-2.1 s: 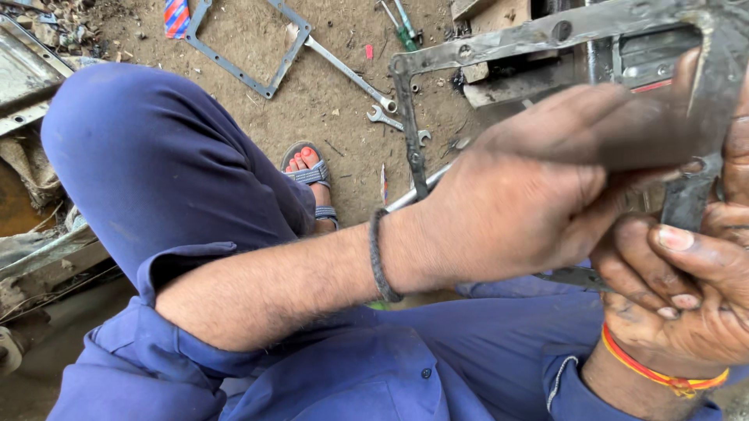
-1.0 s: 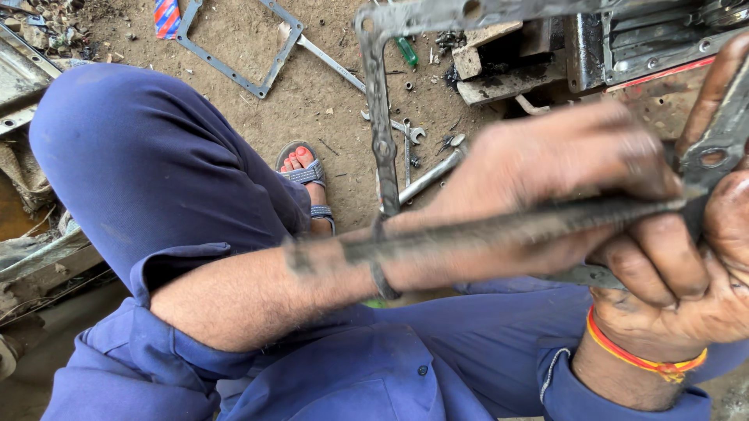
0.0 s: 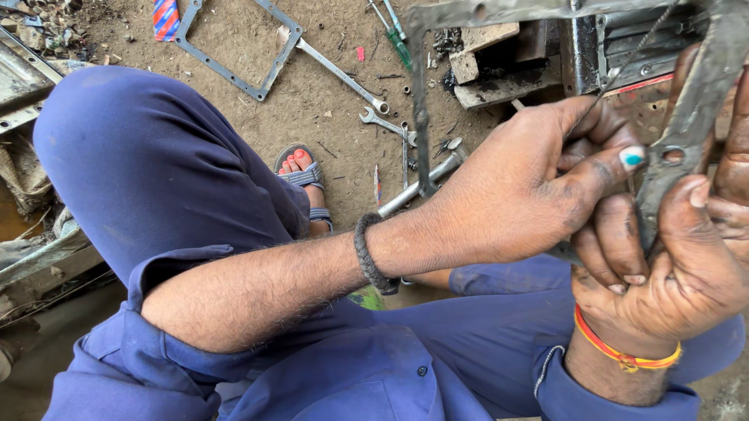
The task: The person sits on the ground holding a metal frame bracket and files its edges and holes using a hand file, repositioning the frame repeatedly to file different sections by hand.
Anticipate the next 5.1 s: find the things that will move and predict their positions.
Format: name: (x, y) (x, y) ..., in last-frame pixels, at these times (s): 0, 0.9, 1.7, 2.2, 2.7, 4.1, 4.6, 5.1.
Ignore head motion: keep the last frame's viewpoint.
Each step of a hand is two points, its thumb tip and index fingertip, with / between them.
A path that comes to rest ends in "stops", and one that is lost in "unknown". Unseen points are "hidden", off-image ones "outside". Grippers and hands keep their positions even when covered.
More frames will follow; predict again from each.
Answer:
large dark metal gasket frame: (675, 158) (668, 141) (701, 154) (704, 156) (700, 155) (665, 201) (682, 139) (703, 140)
flat metal file blade: (626, 64) (581, 42) (553, 66) (527, 75) (559, 52) (675, 61) (551, 221) (636, 134)
left hand: (631, 162)/(619, 160) (623, 96)/(610, 100) (618, 112)/(632, 95) (626, 128)/(630, 135) (636, 109)/(640, 96) (599, 157)/(663, 130) (607, 213)/(682, 150) (581, 171)/(656, 63)
right hand: (722, 185)/(736, 94) (707, 163)/(651, 142) (731, 190)/(678, 148) (728, 197)/(679, 149) (731, 191)/(669, 161) (702, 169)/(656, 179) (727, 147)/(670, 158) outside/(680, 153)

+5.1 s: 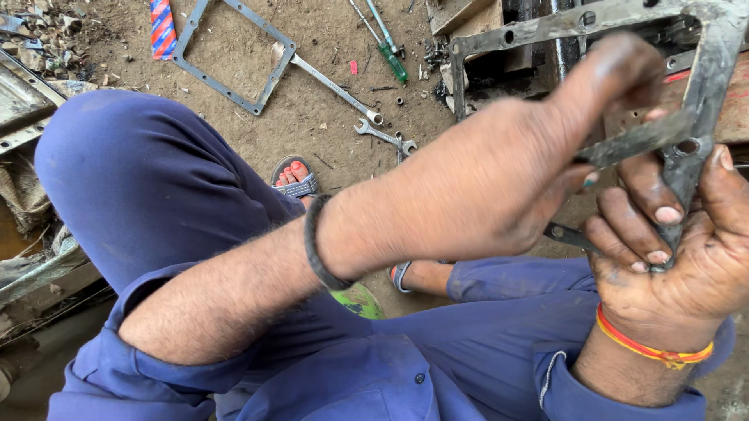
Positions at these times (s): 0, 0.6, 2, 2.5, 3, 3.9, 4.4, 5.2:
large dark metal gasket frame: (688, 147) (662, 148) (724, 147) (713, 156) (552, 212) (567, 195) (559, 202) (565, 193)
flat metal file blade: (620, 145) hidden (623, 178) (625, 80) (450, 9) (506, 6) (482, 17) outside
left hand: (569, 181)/(635, 77) (576, 177)/(617, 126) (682, 207)/(646, 225) (677, 116)/(632, 179) (515, 3)/outside (549, 48)/(557, 23) (532, 22)/outside (528, 10)/outside
right hand: (734, 155)/(667, 161) (708, 161)/(635, 132) (716, 214)/(695, 161) outside/(694, 135) outside outside (731, 286)/outside outside

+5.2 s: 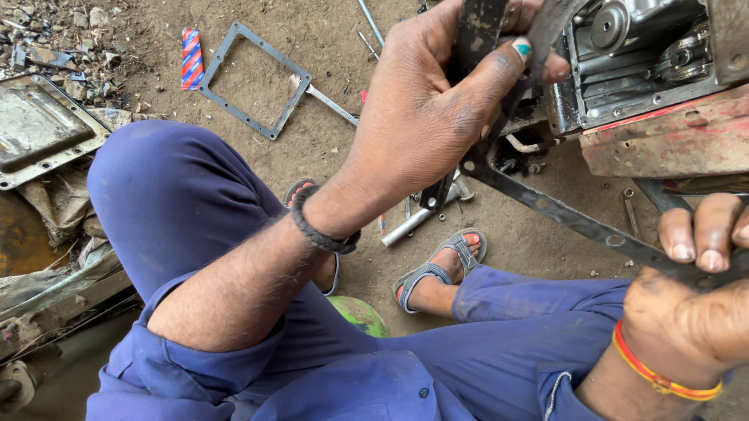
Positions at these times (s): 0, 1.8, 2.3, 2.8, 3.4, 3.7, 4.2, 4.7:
large dark metal gasket frame: (562, 214) (617, 157) (619, 131) (607, 142) (593, 138) (592, 141) (592, 129) (611, 121)
flat metal file blade: (474, 41) hidden (486, 143) (551, 65) (562, 62) (568, 61) hidden hidden
right hand: outside (637, 207)/(643, 192) (639, 207)/(646, 190) (627, 201)/(635, 186) (618, 200)/(626, 185) (620, 204)/(622, 185) (624, 200)/(630, 182) (655, 226)/(655, 216)

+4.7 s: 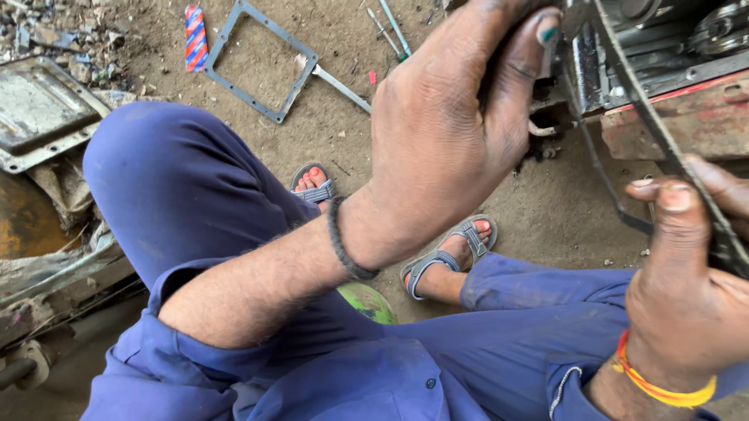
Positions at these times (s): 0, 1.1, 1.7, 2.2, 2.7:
large dark metal gasket frame: (638, 99) (612, 102) (600, 143) (594, 114) (603, 242)
flat metal file blade: hidden hidden (565, 58) outside (476, 99)
left hand: (517, 86)/(519, 60) (676, 230)/(666, 186) (606, 88)/(592, 73) (511, 45)/(500, 47) (535, 23)/(533, 51)
right hand: (681, 214)/(681, 202) (648, 211)/(673, 197) (618, 187)/(639, 204) (666, 213)/(678, 220) outside

